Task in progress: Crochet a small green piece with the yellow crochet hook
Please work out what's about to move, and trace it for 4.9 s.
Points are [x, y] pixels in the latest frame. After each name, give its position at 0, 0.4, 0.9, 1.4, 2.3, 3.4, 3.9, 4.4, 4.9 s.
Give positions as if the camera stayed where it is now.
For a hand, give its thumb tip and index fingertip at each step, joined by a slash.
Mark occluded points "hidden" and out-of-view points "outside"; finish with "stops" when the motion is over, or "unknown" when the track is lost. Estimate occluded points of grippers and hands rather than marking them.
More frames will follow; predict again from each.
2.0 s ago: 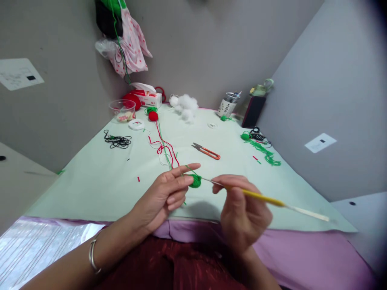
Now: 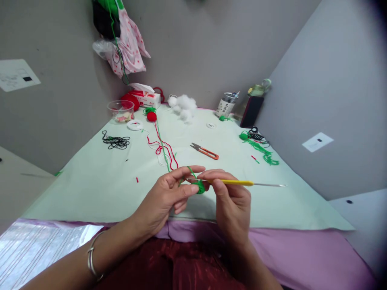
yellow crochet hook: [234, 182] [243, 182] [238, 183] [246, 183] [255, 195] [248, 189] [250, 193] [249, 190] [253, 192]
small green crochet piece: [200, 187] [197, 186] [199, 186] [194, 181] [196, 184] [197, 187] [197, 188] [200, 190] [197, 189]
left hand: [203, 184]/[205, 168] [202, 184]/[201, 169] [203, 182]/[203, 168] [200, 178]/[201, 168] [203, 183]/[196, 180] [205, 182]/[196, 182] [203, 181]/[199, 184] [206, 183]/[200, 185] [204, 185]/[197, 184]
right hand: [217, 177]/[208, 178] [223, 180]/[211, 179] [220, 179]/[208, 179] [223, 180]/[212, 179] [233, 183]/[223, 180] [225, 182]/[214, 182] [227, 185]/[215, 186] [228, 182]/[216, 184] [234, 185]/[220, 186]

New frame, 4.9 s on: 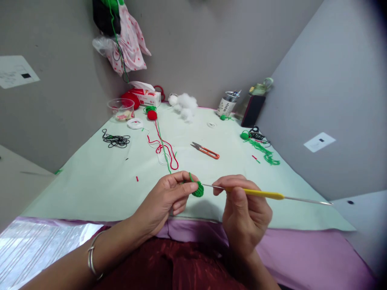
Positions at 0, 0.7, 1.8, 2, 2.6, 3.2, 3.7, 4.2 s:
yellow crochet hook: [256, 193] [243, 180] [243, 169] [246, 171] [255, 176] [246, 164] [230, 206] [242, 177]
small green crochet piece: [198, 189] [201, 194] [212, 188] [203, 184] [211, 178] [199, 177] [192, 174] [200, 174]
left hand: [205, 186]/[198, 184] [208, 186]/[202, 189] [153, 146]/[177, 147] [157, 122]/[205, 132] [212, 174]/[212, 156] [202, 174]/[201, 155] [198, 173]/[195, 152] [209, 173]/[203, 154]
right hand: [236, 186]/[222, 186] [231, 179]/[218, 186] [233, 167]/[221, 175] [229, 168]/[216, 175] [229, 169]/[218, 169] [230, 164]/[215, 169] [202, 187]/[193, 176] [215, 172]/[207, 169]

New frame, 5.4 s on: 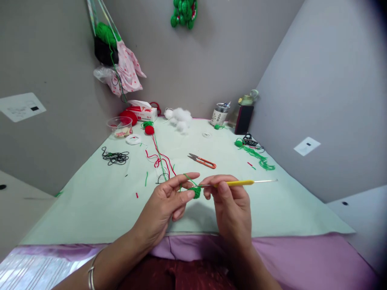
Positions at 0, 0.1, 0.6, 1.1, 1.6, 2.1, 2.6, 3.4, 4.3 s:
yellow crochet hook: [236, 184] [234, 181] [238, 203] [226, 210] [233, 182] [219, 218] [233, 190] [240, 197] [240, 200]
left hand: [202, 190]/[200, 175] [199, 190]/[199, 175] [197, 188]/[197, 173] [199, 187]/[200, 177] [201, 191]/[200, 178] [201, 190]/[200, 176] [203, 193]/[201, 176] [198, 190]/[196, 175] [196, 192]/[192, 169]
right hand: [219, 180]/[209, 184] [221, 180]/[210, 185] [211, 192]/[201, 190] [206, 195]/[199, 189] [219, 181]/[209, 185] [205, 197]/[196, 191] [213, 185]/[203, 185] [224, 192]/[210, 188] [220, 196]/[208, 199]

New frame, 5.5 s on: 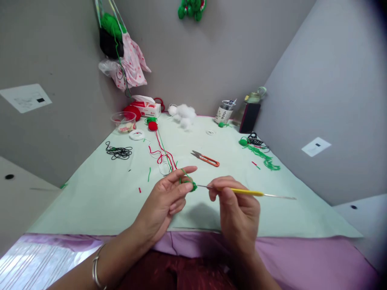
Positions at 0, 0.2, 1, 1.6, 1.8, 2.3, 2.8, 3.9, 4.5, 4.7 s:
yellow crochet hook: [242, 192] [235, 193] [219, 225] [234, 207] [237, 191] [238, 186] [236, 188] [224, 222] [244, 191] [236, 187]
small green crochet piece: [193, 186] [198, 190] [198, 192] [199, 189] [198, 189] [196, 196] [201, 193] [200, 195] [197, 189] [199, 191]
left hand: [200, 185]/[199, 170] [204, 189]/[202, 172] [205, 189]/[204, 176] [203, 185]/[204, 174] [202, 187]/[201, 172] [201, 191]/[205, 175] [204, 191]/[205, 178] [205, 190]/[204, 177] [203, 188]/[201, 171] [205, 190]/[204, 174]
right hand: [217, 187]/[209, 186] [214, 186]/[205, 186] [208, 199]/[200, 192] [213, 193]/[204, 188] [217, 185]/[208, 186] [223, 183]/[212, 186] [218, 185]/[209, 186] [210, 198]/[200, 192] [229, 186]/[219, 188] [222, 184]/[212, 186]

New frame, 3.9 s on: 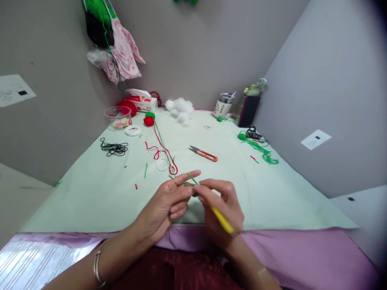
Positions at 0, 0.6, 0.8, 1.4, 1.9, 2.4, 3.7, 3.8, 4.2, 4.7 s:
yellow crochet hook: [220, 217] [242, 185] [233, 181] [242, 186] [232, 181] [231, 176] [218, 222] [213, 224] [233, 192] [229, 190]
right hand: [206, 194]/[196, 188] [226, 181]/[215, 183] [219, 179]/[208, 181] [219, 183]/[210, 183] [215, 179]/[206, 179] [222, 174]/[212, 181] [201, 198]/[192, 191] [203, 196]/[193, 189] [207, 187]/[198, 184] [212, 182]/[204, 183]

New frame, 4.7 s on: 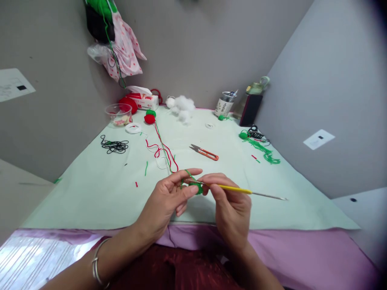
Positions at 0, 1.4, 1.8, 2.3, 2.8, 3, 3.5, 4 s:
yellow crochet hook: [232, 188] [243, 191] [236, 181] [217, 218] [231, 196] [236, 197] [239, 178] [247, 196]
right hand: [214, 181]/[205, 181] [216, 184]/[207, 181] [219, 178]/[208, 179] [203, 194]/[194, 188] [205, 187]/[197, 182] [213, 186]/[205, 180] [225, 177]/[214, 178] [219, 187]/[208, 183]

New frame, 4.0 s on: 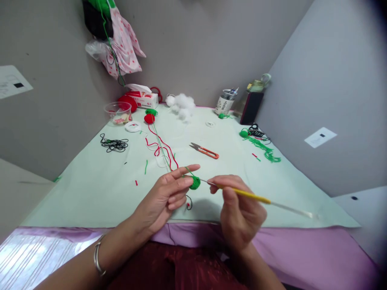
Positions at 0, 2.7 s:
yellow crochet hook: [247, 194] [178, 148]
small green crochet piece: [195, 183] [158, 149]
left hand: [201, 181]/[203, 168] [158, 139]/[159, 142]
right hand: [219, 185]/[207, 182] outside

